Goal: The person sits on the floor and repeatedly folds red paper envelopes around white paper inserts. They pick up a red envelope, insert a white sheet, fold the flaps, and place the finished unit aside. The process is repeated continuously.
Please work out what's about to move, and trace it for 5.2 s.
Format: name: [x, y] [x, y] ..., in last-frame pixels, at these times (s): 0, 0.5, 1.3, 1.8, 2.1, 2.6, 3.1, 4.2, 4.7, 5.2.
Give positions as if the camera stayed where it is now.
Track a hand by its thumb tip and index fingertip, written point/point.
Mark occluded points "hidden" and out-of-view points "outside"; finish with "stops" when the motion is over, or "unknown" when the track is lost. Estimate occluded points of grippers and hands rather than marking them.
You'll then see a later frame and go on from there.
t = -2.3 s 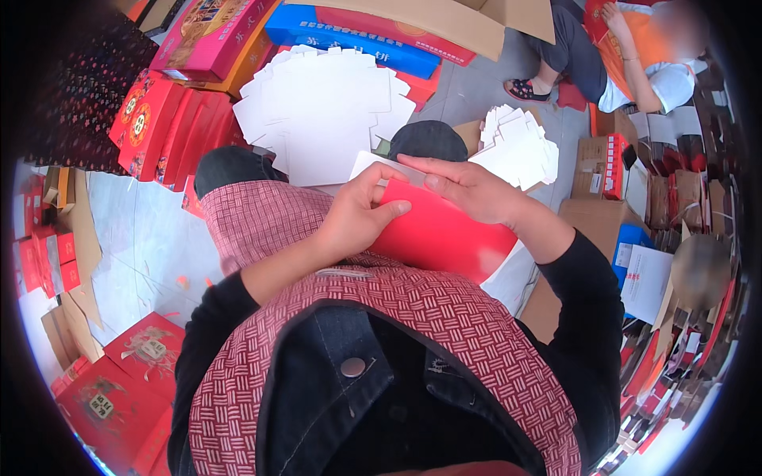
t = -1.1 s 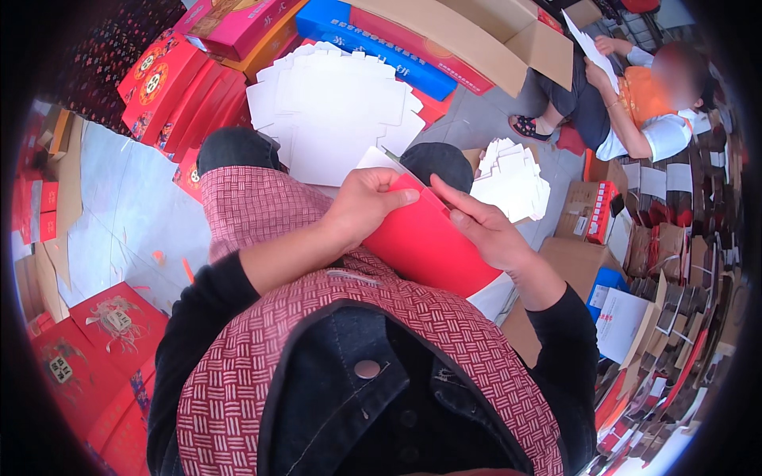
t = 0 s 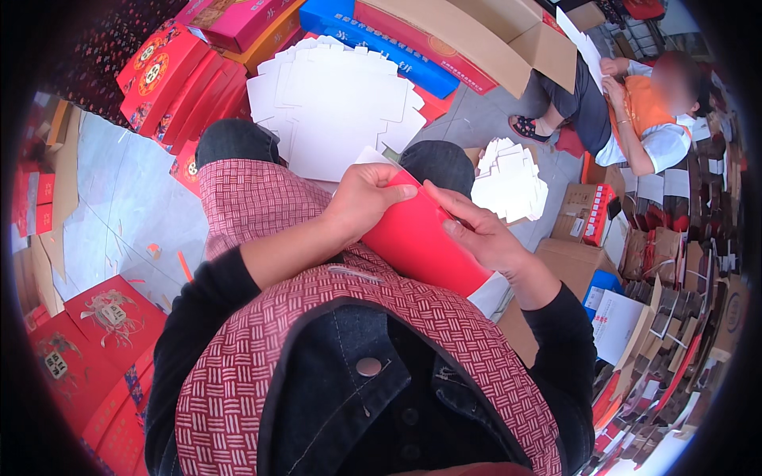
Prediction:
red paper box: [423, 238] [422, 236] [419, 239] [420, 239] [421, 240] [419, 239] [418, 241] [442, 166] [454, 157] [431, 147]
left hand: [411, 189]/[415, 190] [410, 190]/[414, 191] [409, 189]/[412, 191] [411, 188]/[414, 190] [410, 192]/[413, 193] [411, 190]/[414, 192] [409, 193]/[412, 194] [433, 194]/[421, 124] [444, 271]/[449, 248] [434, 199]/[436, 205]
right hand: [447, 225]/[428, 187] [443, 229]/[425, 187] [439, 231]/[423, 188] [441, 229]/[426, 187] [441, 234]/[425, 194] [439, 230]/[425, 191] [439, 231]/[421, 193] [485, 206]/[486, 182] [479, 193]/[485, 173] [465, 191]/[470, 170]

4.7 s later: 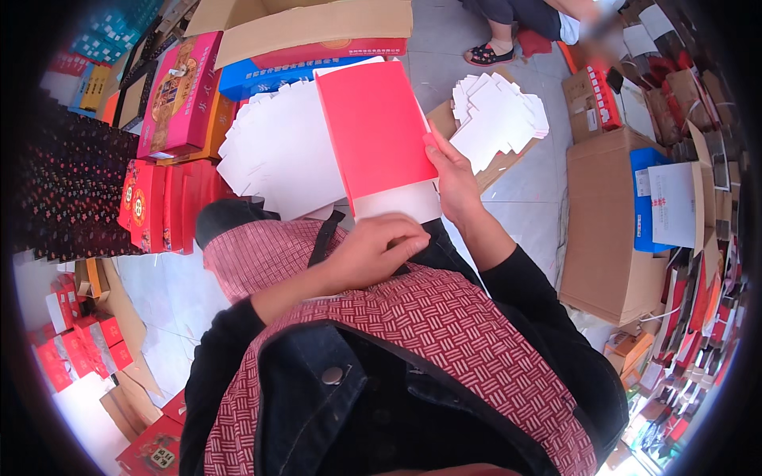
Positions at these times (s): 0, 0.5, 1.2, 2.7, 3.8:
red paper box: [375, 131] [356, 135] [355, 136] [391, 180] [392, 178]
left hand: [419, 242]/[417, 217] [386, 178]/[395, 182] [384, 176]/[398, 184] [356, 132]/[344, 94] [346, 115]/[345, 107]
right hand: [429, 146]/[429, 124] [413, 153]/[412, 130] [420, 157]/[417, 132] [434, 133]/[437, 101] [405, 77]/[414, 94]

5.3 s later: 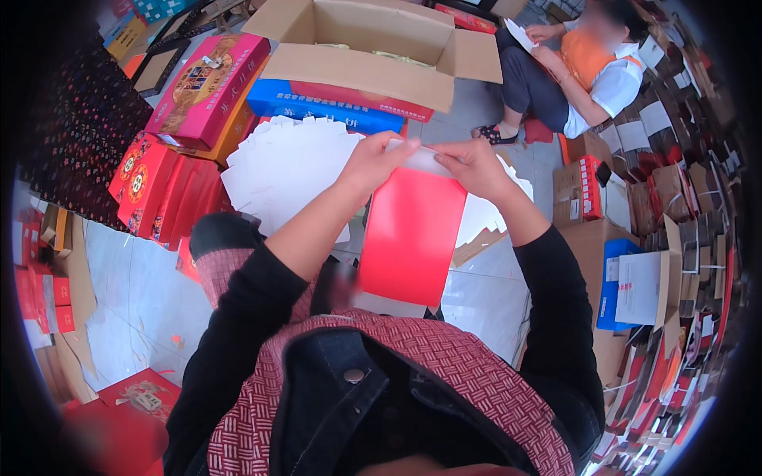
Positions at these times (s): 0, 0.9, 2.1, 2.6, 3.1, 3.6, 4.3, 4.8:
red paper box: [411, 236] [415, 238] [417, 250] [419, 246] [406, 245] [346, 212] [303, 164] [296, 151]
green snack packet: hidden hidden hidden hidden hidden hidden [391, 78] [383, 40]
left hand: [410, 145]/[413, 151] [388, 150]/[395, 136] [397, 198]/[403, 170] [389, 190]/[398, 175] [386, 175]/[387, 177] [329, 157]/[335, 128] [288, 146]/[285, 130] [246, 125]/[257, 123]
right hand: [440, 157]/[430, 148] [438, 152]/[426, 146] [440, 190]/[432, 178] [469, 187]/[461, 181] [450, 206]/[463, 166] [356, 153]/[358, 109] [385, 70]/[378, 75] [399, 44]/[393, 17]

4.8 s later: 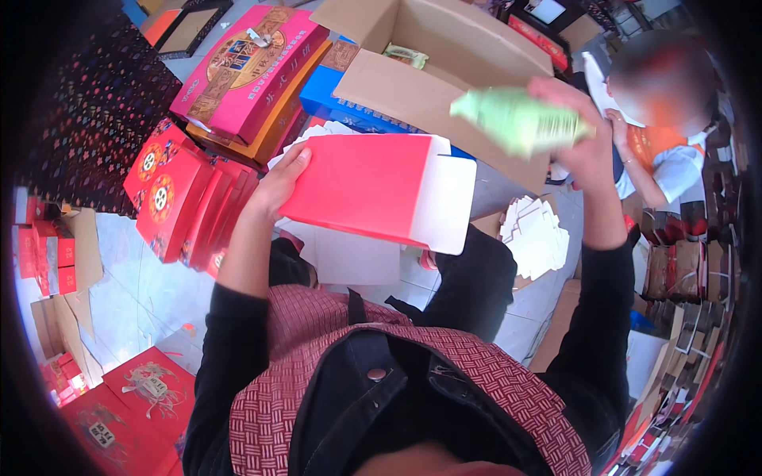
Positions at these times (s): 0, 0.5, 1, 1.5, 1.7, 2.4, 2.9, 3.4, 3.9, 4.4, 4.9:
red paper box: [363, 190] [429, 289] [527, 324] [491, 351] [482, 327] [495, 357] [488, 356] [489, 363] [489, 352] [489, 365] [481, 355]
green snack packet: [522, 120] [515, 403] hidden hidden hidden hidden hidden hidden hidden hidden hidden
left hand: [306, 148]/[317, 142] [390, 237]/[417, 225] [439, 298]/[445, 287] [482, 288]/[490, 271] [480, 265]/[486, 265] [477, 285]/[487, 278] [476, 295]/[482, 269] [485, 298]/[492, 269] [476, 288]/[482, 276] [487, 306]/[491, 277] [487, 298]/[485, 281]
right hand: [539, 135]/[542, 97] [546, 390]/[532, 389] [521, 317]/[557, 290] [534, 306]/[526, 291] [527, 286]/[520, 274] [532, 271]/[511, 275] [509, 292]/[501, 270] [506, 300]/[493, 286] [533, 291]/[530, 284] [527, 316]/[526, 309] [533, 314]/[544, 298]

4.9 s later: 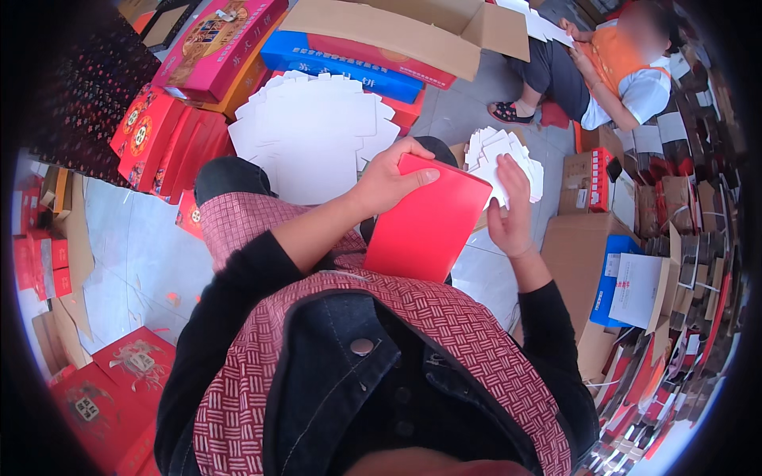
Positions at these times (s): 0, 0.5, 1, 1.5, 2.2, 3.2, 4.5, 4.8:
red paper box: [426, 220] [428, 173] [137, 202] [200, 216] [185, 218] hidden hidden hidden
red and white paper box blank: [312, 140] [312, 140] [312, 140] [312, 140] [312, 140] [314, 148] [327, 91] [448, 186]
left hand: [431, 174]/[428, 161] [382, 86]/[414, 108] [165, 257]/[152, 221] [215, 229]/[219, 230] [213, 255]/[219, 254] [215, 193]/[205, 182] [292, 101]/[297, 96] [372, 192]/[385, 182]
right hand: [492, 196]/[495, 167] [447, 149]/[445, 119] [232, 212]/[222, 156] [299, 221]/[291, 211] [327, 193]/[330, 183] [328, 205]/[335, 194] [463, 183]/[471, 164] [509, 236]/[558, 209]

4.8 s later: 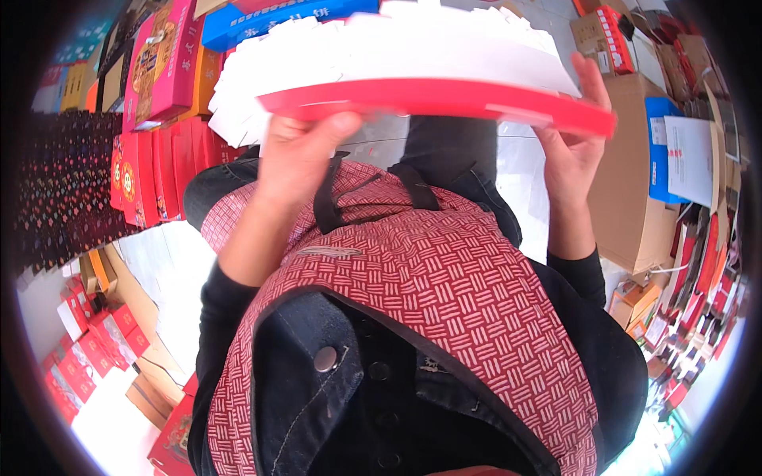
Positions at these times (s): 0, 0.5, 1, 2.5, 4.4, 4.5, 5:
red and white paper box blank: [435, 71] [447, 69] [474, 82] [391, 121] [285, 168] [276, 171] [268, 173]
left hand: [341, 112]/[354, 94] [372, 151]/[389, 155] [381, 176]/[388, 164] [410, 141]/[396, 110] [383, 124]/[391, 117] stops
right hand: [531, 109]/[580, 62] [497, 168]/[481, 167] [570, 57]/[567, 47] [412, 93]/[399, 100] [442, 145]/[400, 105] [442, 148]/[396, 107] [438, 150]/[394, 110]

